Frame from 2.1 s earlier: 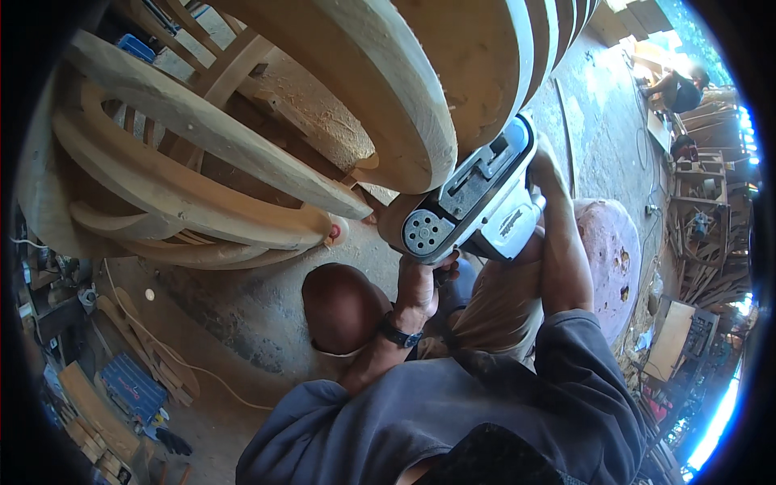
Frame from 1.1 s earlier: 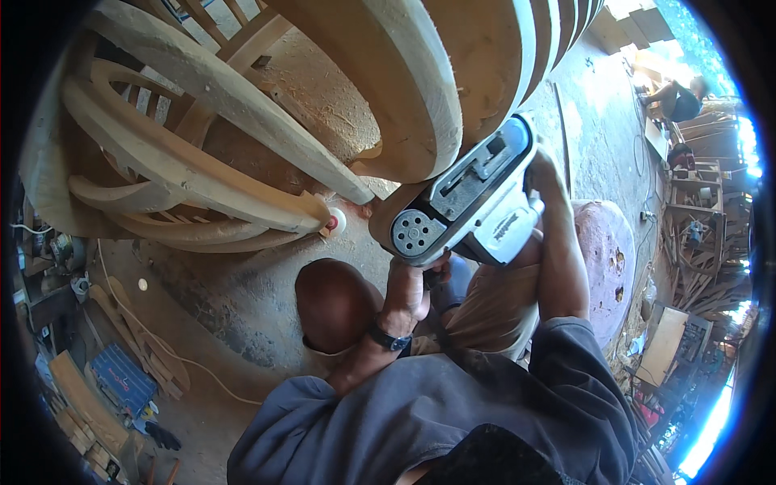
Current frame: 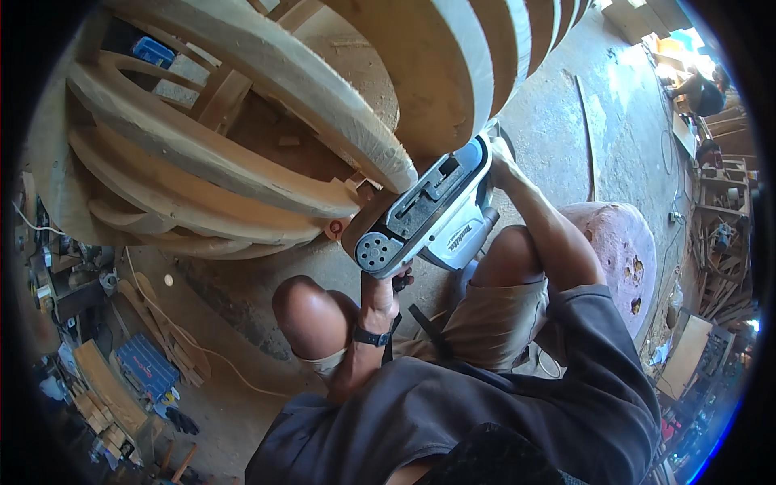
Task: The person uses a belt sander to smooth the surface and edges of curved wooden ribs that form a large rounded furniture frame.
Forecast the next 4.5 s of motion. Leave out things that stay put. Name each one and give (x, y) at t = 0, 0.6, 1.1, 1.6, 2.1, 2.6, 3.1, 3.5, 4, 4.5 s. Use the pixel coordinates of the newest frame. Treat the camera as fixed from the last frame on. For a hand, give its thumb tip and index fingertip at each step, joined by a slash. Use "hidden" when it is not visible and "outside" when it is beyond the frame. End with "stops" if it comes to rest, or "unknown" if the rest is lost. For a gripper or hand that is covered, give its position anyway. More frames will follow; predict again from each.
grey Makita belt sander: (430, 211) (422, 214) (421, 202) (431, 196) (480, 185) (510, 185) (479, 183) (489, 184) (499, 195) (495, 194)
left hand: (407, 260)/(399, 254) (397, 252)/(393, 245) (399, 239)/(399, 238) (402, 229)/(405, 227) (430, 199)/(426, 187) (456, 173)/(457, 171) (436, 183)/(435, 173) (437, 180)/(436, 168) (450, 191)/(451, 184) (450, 205)/(453, 203)
right hand: (466, 140)/(467, 149) (446, 147)/(449, 153) (451, 149)/(458, 156) (476, 155)/(477, 153) (559, 174)/(554, 161) (587, 202)/(589, 193) (555, 179)/(566, 165) (562, 186)/(573, 173) (578, 198)/(586, 186) (586, 180)/(587, 161)

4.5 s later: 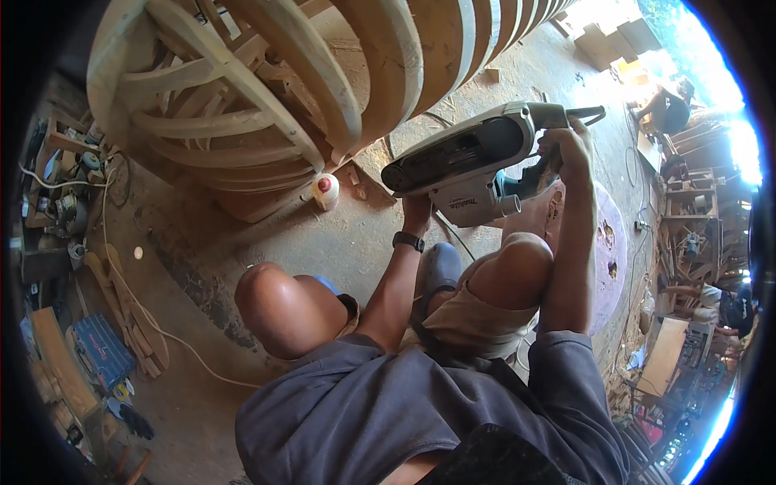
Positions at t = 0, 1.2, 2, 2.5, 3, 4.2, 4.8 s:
grey Makita belt sander: (470, 160) (443, 156) (439, 151) (436, 157) (401, 175) stops
left hand: (426, 180)/(430, 179) (408, 167)/(405, 159) (407, 167)/(408, 163) (398, 189)/(398, 197) (372, 215)/(370, 215) stops
right hand: (549, 134)/(548, 122) (507, 154)/(504, 149) (524, 141)/(522, 135) (510, 115)/(502, 122) (462, 118)/(455, 122) (439, 122)/(434, 127) (439, 123)/(432, 129)

